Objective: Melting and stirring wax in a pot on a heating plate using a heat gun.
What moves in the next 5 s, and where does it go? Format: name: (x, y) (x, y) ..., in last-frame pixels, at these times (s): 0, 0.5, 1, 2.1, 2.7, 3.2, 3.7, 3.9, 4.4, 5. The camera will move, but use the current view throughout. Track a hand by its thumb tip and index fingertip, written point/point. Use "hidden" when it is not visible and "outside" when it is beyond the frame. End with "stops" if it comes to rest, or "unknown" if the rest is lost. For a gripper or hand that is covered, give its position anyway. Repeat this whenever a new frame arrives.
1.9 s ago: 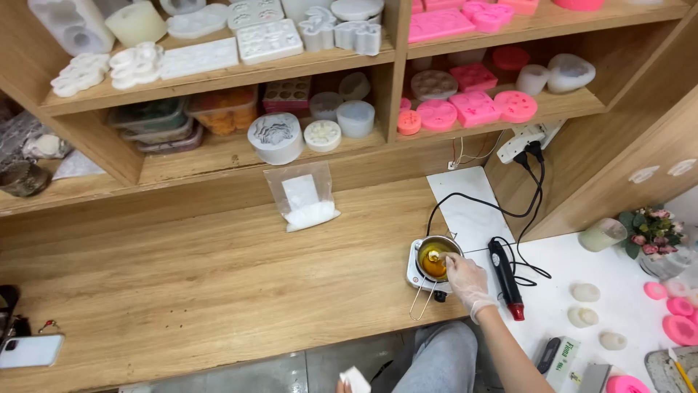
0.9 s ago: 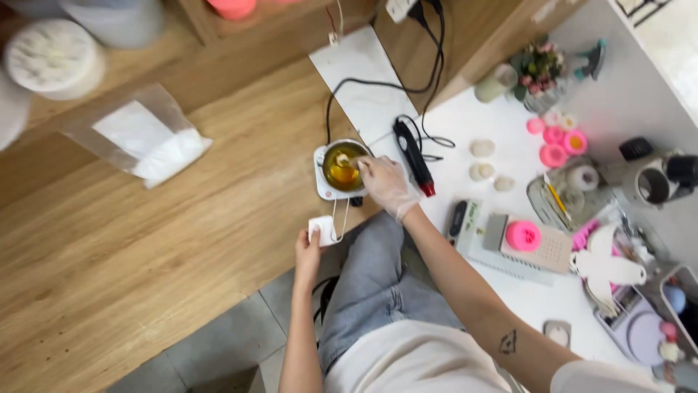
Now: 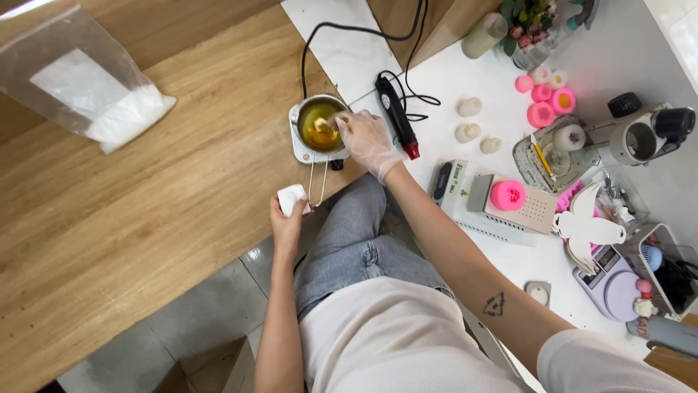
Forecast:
folded white tissue: (292, 199) (305, 196) (319, 193) stops
small gold stirring spoon: (330, 121) (340, 126) (337, 133) (337, 127) (325, 116) (326, 122) (319, 125) stops
left hand: (303, 196)/(291, 191) (295, 193)/(299, 191) (305, 184)/(325, 183) (320, 184)/(340, 186) (315, 184)/(331, 192) stops
right hand: (340, 122)/(336, 126) (343, 120)/(339, 132) (343, 127)/(337, 137) (340, 123)/(338, 137) (323, 112)/(327, 128) (320, 115)/(325, 130) (317, 114)/(321, 132) (317, 113)/(321, 127) stops

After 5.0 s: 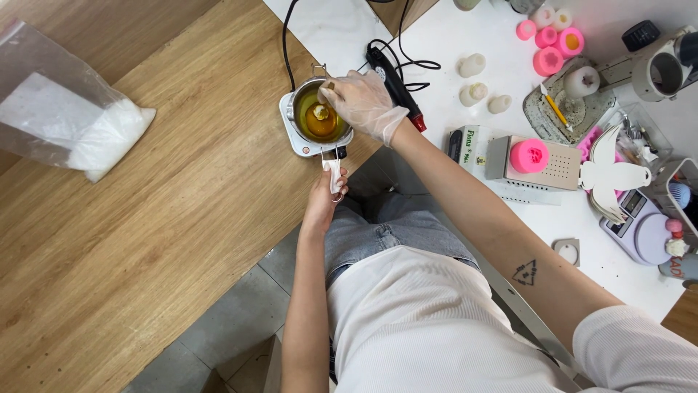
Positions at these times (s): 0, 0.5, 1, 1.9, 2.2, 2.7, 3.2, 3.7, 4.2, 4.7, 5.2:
small gold stirring spoon: (325, 98) (337, 105) (334, 110) (330, 106) (331, 108) (338, 110) stops
right hand: (324, 92)/(328, 103) (341, 105)/(338, 102) (340, 115)/(338, 111) (336, 108)/(332, 102) (335, 109)/(333, 104) (336, 108)/(335, 104) (344, 101)/(341, 105) (340, 114)/(339, 110) (341, 108)/(339, 108) (340, 110)/(338, 111) (337, 101)/(342, 101)

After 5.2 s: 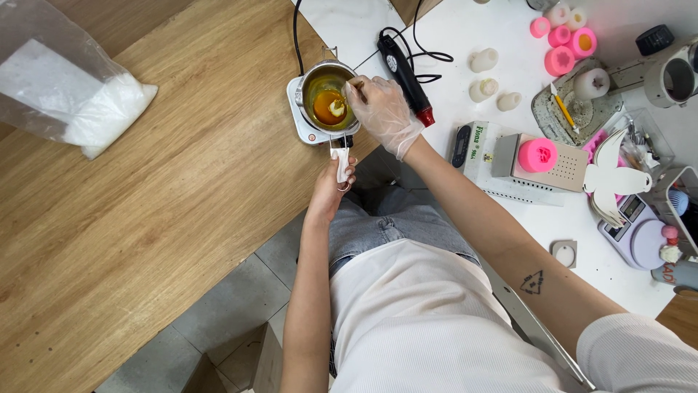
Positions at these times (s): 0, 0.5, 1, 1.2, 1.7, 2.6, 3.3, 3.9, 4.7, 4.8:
small gold stirring spoon: (349, 96) (347, 96) (347, 91) (337, 93) (341, 91) (343, 80) (338, 91) (345, 88) (345, 89) (353, 85)
right hand: (347, 89)/(352, 89) (345, 93)/(349, 91) (344, 85)/(348, 91) (340, 87)/(342, 89) (340, 87)/(340, 86) (342, 76)/(343, 89) (335, 80)/(338, 97) (338, 79)/(344, 100) (346, 82)/(348, 92) (349, 81)/(354, 96)

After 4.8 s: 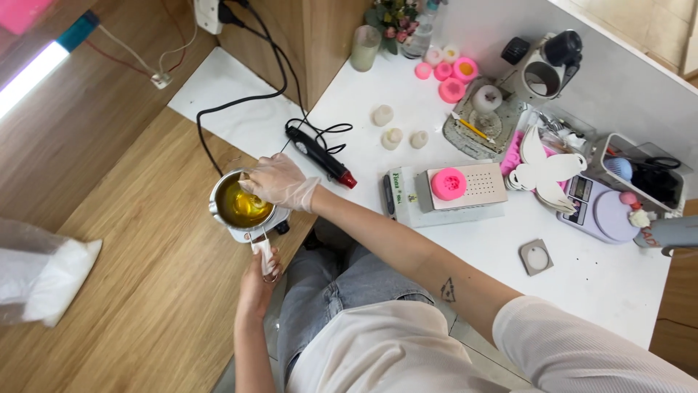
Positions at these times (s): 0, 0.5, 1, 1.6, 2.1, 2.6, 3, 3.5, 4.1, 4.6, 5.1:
small gold stirring spoon: (250, 186) (249, 188) (248, 184) (235, 190) (235, 188) (239, 192) (231, 190) (240, 189) (238, 188) (236, 196) (236, 201)
right hand: (241, 186)/(256, 192) (244, 185)/(260, 194) (246, 183)/(254, 190) (230, 187)/(244, 197) (228, 187)/(243, 198) (227, 192)/(241, 204) (226, 191)/(242, 201) (232, 189)/(245, 203) (230, 189)/(246, 200) (229, 196)/(238, 206) (233, 199)/(238, 201)

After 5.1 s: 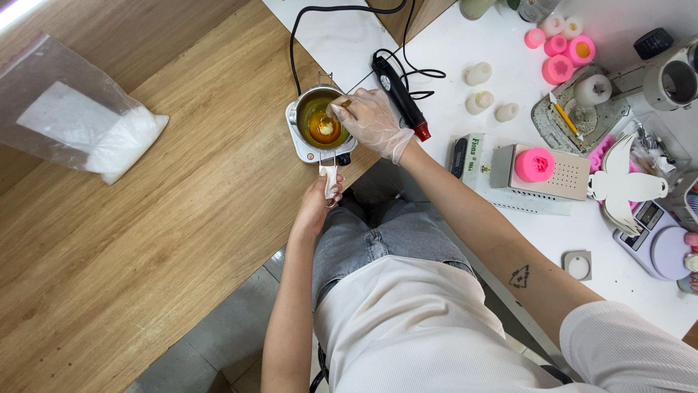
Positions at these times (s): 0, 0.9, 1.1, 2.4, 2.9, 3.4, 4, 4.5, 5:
right hand: (337, 109)/(335, 114) (336, 112)/(340, 116) (335, 120)/(338, 118) (362, 97)/(353, 107) (349, 110)/(346, 118) (342, 125)/(341, 125) (353, 113)/(352, 113) (350, 125)/(349, 123) (350, 123)/(343, 117)

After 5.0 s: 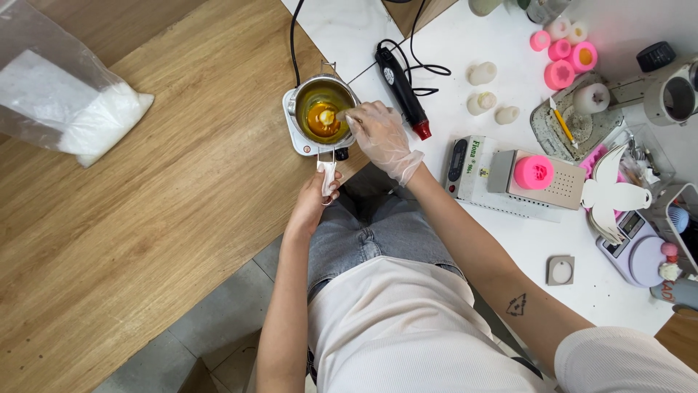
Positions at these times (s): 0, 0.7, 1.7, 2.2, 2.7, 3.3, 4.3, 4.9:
small gold stirring spoon: (342, 118) (348, 116) (351, 114) (349, 126) (342, 122) (330, 128) (350, 119) (353, 121)
right hand: (354, 120)/(346, 113) (368, 101)/(354, 112) (368, 105)/(356, 108) (366, 121)/(359, 128) (357, 126)/(349, 126) (341, 127)/(331, 126) (358, 122)/(355, 124) (361, 125)/(358, 124)

